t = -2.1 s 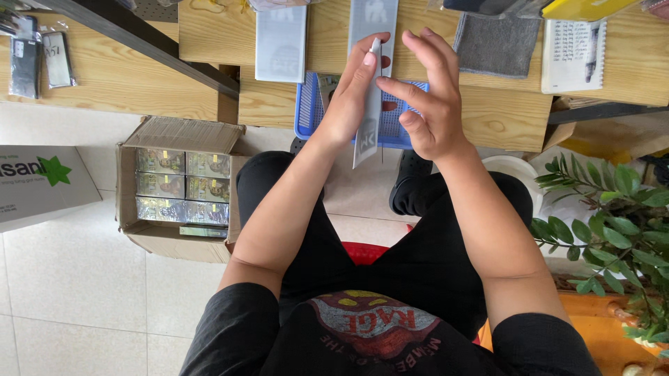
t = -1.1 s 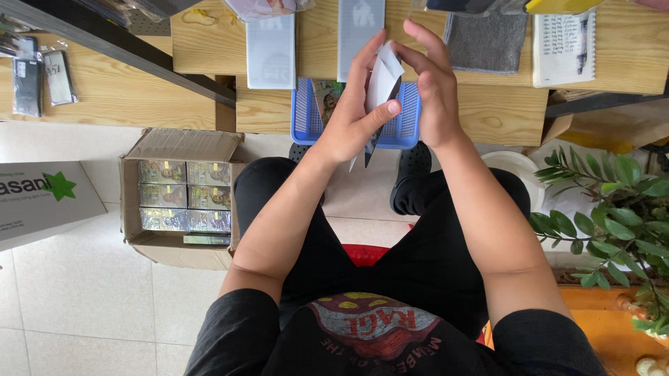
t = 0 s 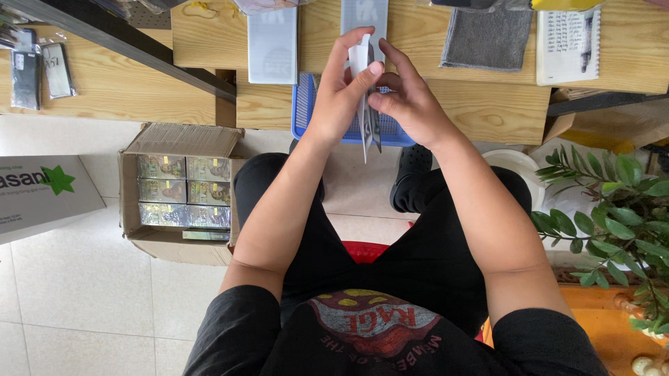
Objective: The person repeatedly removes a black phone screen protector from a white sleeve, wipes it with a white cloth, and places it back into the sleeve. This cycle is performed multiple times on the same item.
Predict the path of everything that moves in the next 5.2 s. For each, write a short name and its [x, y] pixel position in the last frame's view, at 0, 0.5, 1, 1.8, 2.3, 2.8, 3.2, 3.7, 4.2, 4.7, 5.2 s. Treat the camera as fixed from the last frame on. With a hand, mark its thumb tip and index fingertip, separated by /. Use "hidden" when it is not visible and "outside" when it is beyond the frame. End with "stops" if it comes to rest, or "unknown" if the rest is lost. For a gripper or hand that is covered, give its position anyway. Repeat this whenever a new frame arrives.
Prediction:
white paper sleeve: [363, 94] [346, 85] [349, 86] [351, 85] [330, 82] [335, 81] [342, 78] [352, 77] [354, 98] [369, 124] [378, 123]
black glass screen protector: [373, 104] [353, 94] [355, 81] [357, 80] [368, 64] [425, 44] [419, 48] [385, 33] [377, 52] [433, 93] [486, 72]
left hand: [379, 65]/[373, 34] [341, 37]/[337, 15] [340, 39]/[339, 14] [347, 40]/[341, 10] [304, 28]/[317, 10] [302, 28]/[316, 4] [331, 38]/[327, 4] [345, 47]/[356, 16] [349, 47]/[361, 41] [384, 78]/[403, 81] [388, 79]/[378, 94]
right hand: [372, 97]/[380, 44] [360, 145]/[371, 51] [358, 120]/[381, 42] [361, 121]/[382, 43] [386, 93]/[381, 43] [463, 73]/[409, 40] [446, 92]/[396, 48] [375, 90]/[419, 22] [429, 57]/[427, 17] [501, 25]/[432, 9] [583, 16]/[490, 18]

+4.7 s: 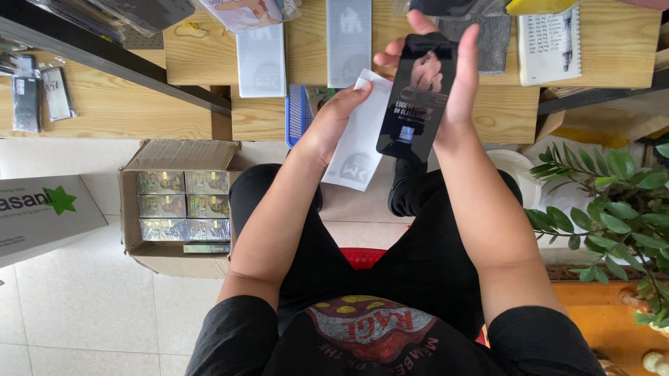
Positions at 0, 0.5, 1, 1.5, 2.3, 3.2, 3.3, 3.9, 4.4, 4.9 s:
white paper sleeve: [359, 131] [370, 127] [378, 140] [385, 149] [401, 139] [389, 99] [375, 91] [357, 89] [357, 94] [341, 64]
black glass screen protector: [417, 97] [465, 75] [465, 78] [452, 82] [453, 75] [408, 67] [384, 68] hidden hidden hidden
left hand: [370, 85]/[389, 87] [374, 86]/[365, 101] [388, 117]/[389, 121] [400, 123]/[379, 138] [397, 104]/[410, 117] [366, 86]/[365, 82] [351, 82]/[351, 80] [359, 76]/[346, 57] [352, 66]/[345, 58] [319, 79]/[311, 41]
right hand: [476, 30]/[410, 18] [551, 18]/[466, 24] [539, 28]/[462, 16] [525, 26]/[450, 10] [525, 40]/[448, 19] [474, 77]/[425, 24] [430, 83]/[410, 34] [369, 101]/[388, 110] [365, 102]/[378, 110] [377, 66]/[375, 84]

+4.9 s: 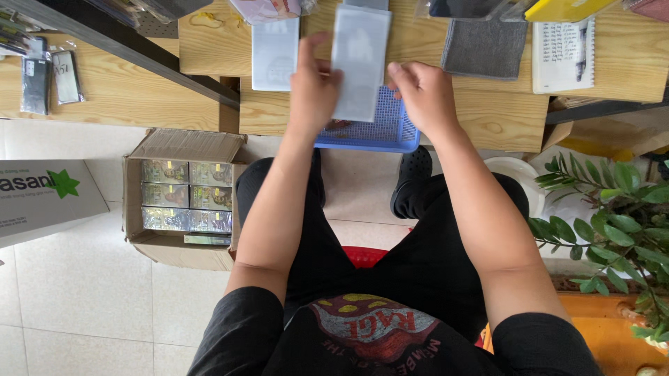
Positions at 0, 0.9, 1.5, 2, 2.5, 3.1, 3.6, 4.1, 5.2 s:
white paper sleeve: [359, 63] [285, 41] [276, 49] stops
white paper sleeve: [370, 40] [367, 44] [375, 34] [386, 32] [360, 49] [372, 56] [363, 65] [370, 67] [435, 135]
black glass screen protector: hidden hidden hidden hidden hidden hidden outside [375, 4] [457, 81]
left hand: [333, 76]/[327, 39] [300, 68]/[261, 31] [349, 77]/[344, 65] [364, 110]/[359, 81] [325, 38]/[381, 31] [342, 50]/[393, 41] [325, 49]/[386, 43] [341, 54]/[393, 62] [397, 122]/[435, 133]
right hand: [392, 66]/[388, 85] [365, 93]/[364, 69] [385, 69]/[381, 50] [397, 66]/[396, 48] [362, 104]/[370, 93] [369, 98]/[393, 63] [358, 129]/[394, 54] [362, 117]/[411, 49] [496, 65]/[457, 34]

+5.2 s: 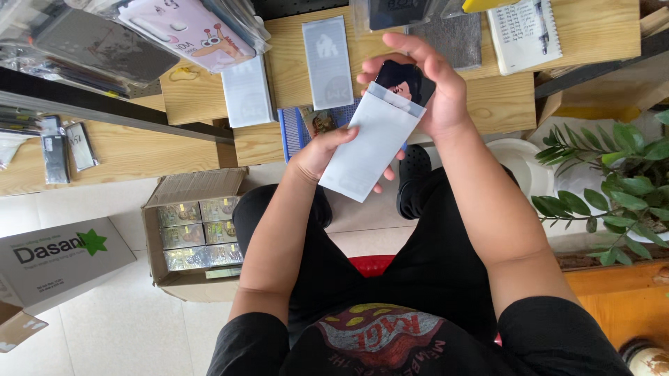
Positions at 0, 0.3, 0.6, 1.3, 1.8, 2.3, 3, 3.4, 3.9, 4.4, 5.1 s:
white paper sleeve: [370, 142] [376, 146] [367, 139] [375, 157] [354, 153] [348, 139] [335, 125] [318, 126] [272, 111] [306, 113] [269, 110]
black glass screen protector: [399, 84] [402, 96] [393, 88] [471, 62] [391, 107] [374, 123] [362, 116] [347, 109] [297, 92] [336, 105] [296, 96]
left hand: [355, 132]/[399, 134] [365, 134]/[403, 139] [355, 126]/[394, 126] [368, 145]/[403, 153] [352, 113]/[404, 109] [348, 112]/[399, 109] [336, 104]/[382, 99] [320, 98]/[358, 90] [264, 84]/[318, 66] [310, 97]/[353, 97] [259, 78]/[320, 69]
right hand: [429, 62]/[389, 42] [434, 46]/[396, 47] [402, 77]/[400, 82] [555, 4]/[497, 2] [436, 26]/[383, 45] [411, 48]/[363, 63] [395, 85]/[365, 42] [373, 103]/[345, 56] [332, 177]/[299, 136] [365, 106]/[353, 43] [321, 201]/[292, 167]

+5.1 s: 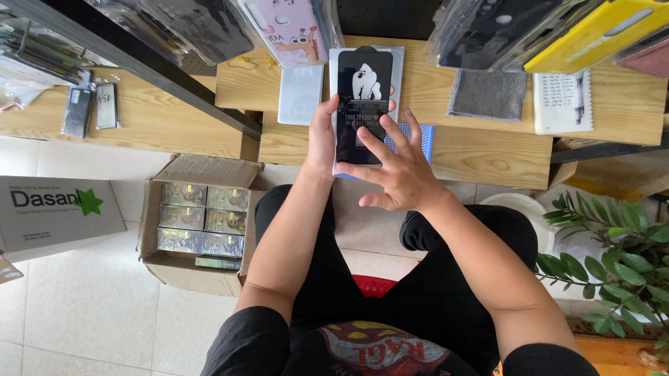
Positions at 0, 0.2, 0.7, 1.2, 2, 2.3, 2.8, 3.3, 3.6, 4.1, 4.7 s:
white paper sleeve: [334, 113] [350, 116] [354, 117] [331, 111] [360, 122] [362, 123] [373, 130] [378, 132] [379, 131] [381, 122] [374, 121]
black glass screen protector: [363, 107] [379, 114] [382, 116] [359, 104] [389, 121] [389, 120] [395, 134] [399, 137] [403, 137] [399, 134] [399, 133]
left hand: [335, 82]/[392, 88] [355, 99]/[390, 100] [357, 99]/[394, 94] [329, 87]/[382, 84] [363, 102]/[407, 116] [367, 101]/[402, 102] [376, 108]/[410, 111] [384, 112]/[413, 103] [383, 114]/[418, 114] [383, 113]/[409, 102] [376, 111]/[419, 124]
right hand: [357, 209]/[336, 171] [394, 165]/[395, 110] [367, 185]/[354, 134] [360, 209]/[331, 168] [420, 141]/[404, 91] [396, 166]/[386, 114] [407, 162]/[387, 108] [394, 163]/[380, 106] [419, 143]/[413, 85] [411, 150]/[413, 93] [429, 137]/[425, 80]

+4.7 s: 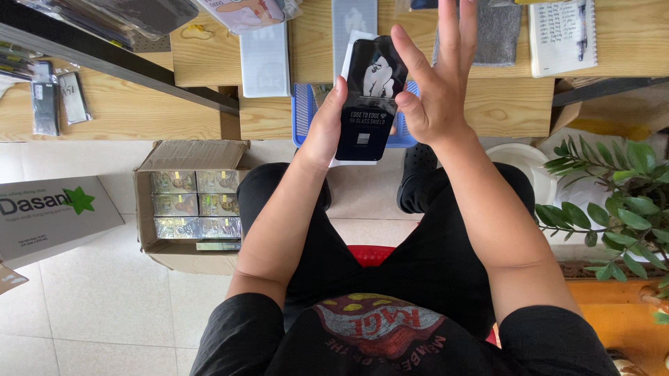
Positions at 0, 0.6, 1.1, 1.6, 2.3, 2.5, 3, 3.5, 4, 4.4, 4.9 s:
white paper sleeve: [342, 89] [328, 94] [313, 80] [308, 80] [304, 73] [303, 73] [333, 115] [336, 116] [297, 44] [337, 121] [313, 36]
black glass screen protector: [371, 99] [359, 92] [338, 77] [335, 71] [328, 63] [328, 63] [325, 65] [326, 67] [334, 74] [326, 73] [344, 78]
left hand: [341, 78]/[395, 86] [326, 64]/[376, 70] [307, 50]/[356, 48] [302, 44]/[354, 41] [291, 41]/[340, 18] [292, 44]/[340, 20] [285, 44]/[329, 26] [286, 48]/[336, 33] [299, 48]/[349, 56] [291, 50]/[344, 45] [317, 48]/[340, 44]
right hand: [405, 101]/[395, 32] [408, 98]/[388, 35] [387, 123]/[358, 72] [383, 127]/[355, 80] [378, 143]/[362, 114] [381, 128]/[358, 91] [378, 131]/[361, 96] [362, 152]/[346, 106] [347, 161]/[320, 121] [371, 155]/[346, 113] [362, 167]/[329, 131]

